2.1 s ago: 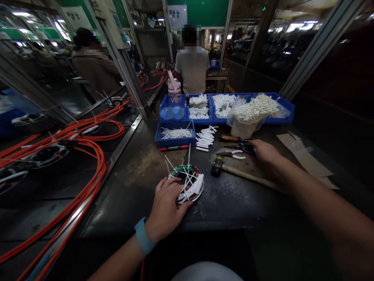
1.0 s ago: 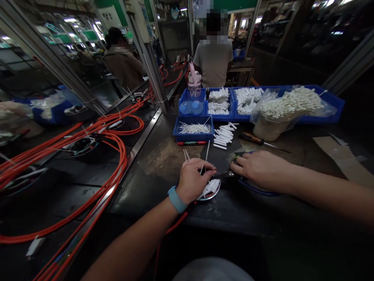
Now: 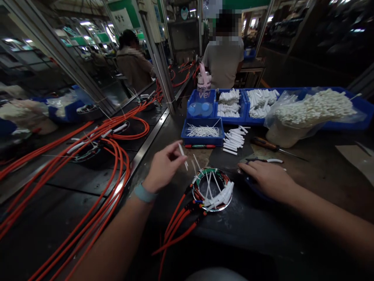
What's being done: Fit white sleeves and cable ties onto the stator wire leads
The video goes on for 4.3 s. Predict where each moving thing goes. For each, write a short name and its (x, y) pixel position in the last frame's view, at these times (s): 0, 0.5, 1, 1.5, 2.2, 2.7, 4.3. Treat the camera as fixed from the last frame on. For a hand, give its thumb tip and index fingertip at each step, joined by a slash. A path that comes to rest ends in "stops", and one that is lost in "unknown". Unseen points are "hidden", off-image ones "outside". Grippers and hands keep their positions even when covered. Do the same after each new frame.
large blue-handled scissors: (244, 176) (225, 176) (228, 177) (225, 179) (274, 191) (259, 196) (316, 167)
bunch of white cable tie offcuts: (183, 155) (195, 168) (193, 167) (192, 176) (212, 187) (207, 195) (199, 128)
left hand: (188, 156)/(186, 143) (196, 165)/(201, 166) (192, 160)/(198, 161) (197, 173)/(201, 175) (224, 198)/(227, 192) (219, 190)/(217, 196) (202, 125)/(200, 123)
right hand: (251, 176)/(240, 168) (232, 171)/(221, 169) (235, 177)/(228, 172) (226, 172)/(219, 170) (282, 184)/(260, 180) (263, 187)/(251, 185) (301, 170)/(295, 158)

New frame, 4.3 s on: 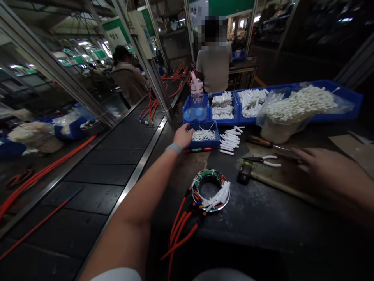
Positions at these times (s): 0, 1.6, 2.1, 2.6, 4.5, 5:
stator with orange cables and white sleeves: (211, 190) (222, 183) (224, 189) (235, 185) (192, 241) (205, 193)
large blue-handled scissors: (304, 161) (316, 170) stops
left hand: (197, 130)/(195, 128) outside (227, 263)/(237, 255) (242, 174)/(238, 168) (180, 270)/(200, 238) (210, 226)/(214, 204)
right hand: (292, 164)/(287, 153) outside unknown

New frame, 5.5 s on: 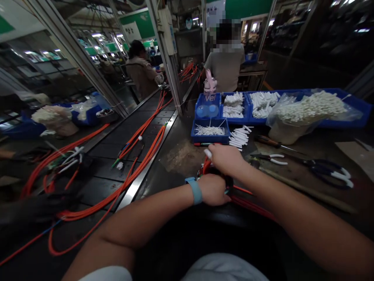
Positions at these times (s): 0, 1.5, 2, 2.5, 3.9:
stator with orange cables and white sleeves: (219, 178) (208, 190) (205, 179) (179, 139) (183, 116)
stator with orange cables and white sleeves: (70, 164) (70, 164) (70, 164) (70, 164) (58, 197)
left hand: (232, 199)/(225, 193) (203, 216)/(205, 174) (212, 198)/(202, 167) (181, 152)/(181, 134) (75, 202)/(73, 199)

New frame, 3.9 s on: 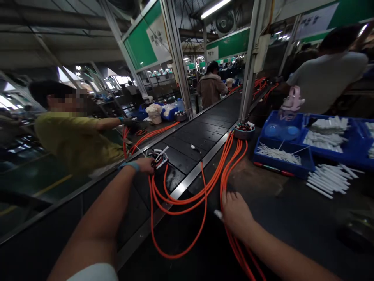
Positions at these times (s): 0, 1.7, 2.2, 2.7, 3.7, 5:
stator with orange cables and white sleeves: (155, 160) outside (371, 260) outside outside (369, 225)
left hand: (156, 167)/(155, 165) (355, 278)/(362, 239) unknown

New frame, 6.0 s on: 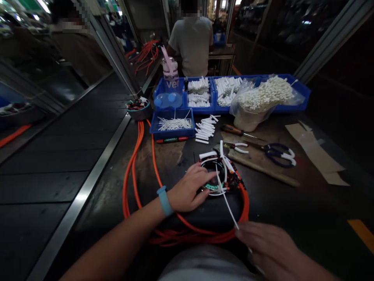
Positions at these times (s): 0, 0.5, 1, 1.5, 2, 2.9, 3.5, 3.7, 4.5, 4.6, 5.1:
stator with orange cables and white sleeves: (215, 173) (216, 175) (215, 176) (215, 180) (215, 176) (215, 178) (213, 177) (212, 173) (212, 179) (208, 183) (204, 186)
white cable tie: (228, 205) (222, 224) (216, 227) (208, 196) (213, 194) (213, 197) (215, 196) (211, 187) (196, 156) (185, 169) (184, 165)
left hand: (208, 190)/(219, 174) (210, 191)/(221, 172) (211, 191)/(217, 172) (211, 188)/(217, 166) (210, 188)/(217, 189) (209, 197)/(217, 197) (212, 200)/(217, 182) (210, 196)/(215, 186) (191, 179)/(200, 168) (169, 191)/(175, 177) (169, 242)/(174, 219)
right hand: (250, 256)/(244, 237) (248, 272)/(233, 256) outside/(224, 274) (214, 213)/(206, 209) (213, 207)/(216, 201) (213, 213)/(214, 221) (218, 197)/(214, 185) (213, 187)/(213, 191) (208, 243)/(199, 224) (189, 232)/(178, 224) (213, 245)/(201, 244)

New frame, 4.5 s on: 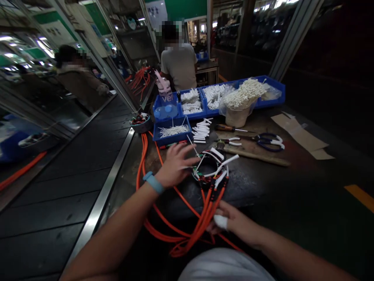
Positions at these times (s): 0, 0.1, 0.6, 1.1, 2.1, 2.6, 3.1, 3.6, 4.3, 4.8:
stator with orange cables and white sleeves: (210, 169) (208, 173) (206, 177) (205, 178) (207, 173) (207, 171) (207, 174) (206, 174) (210, 177) (212, 175)
white cable tie: (195, 152) (186, 163) stops
left hand: (193, 172)/(199, 161) (176, 182)/(179, 170) (181, 230)/(182, 206) (204, 224)/(204, 187) (216, 194)/(216, 178) (218, 188)/(221, 177) (203, 204)/(203, 184) (191, 194)/(196, 186) (209, 209)/(204, 193) (209, 208)/(207, 189)
right hand: (213, 220)/(205, 210) (196, 211)/(187, 213) (219, 223)/(209, 226) unknown

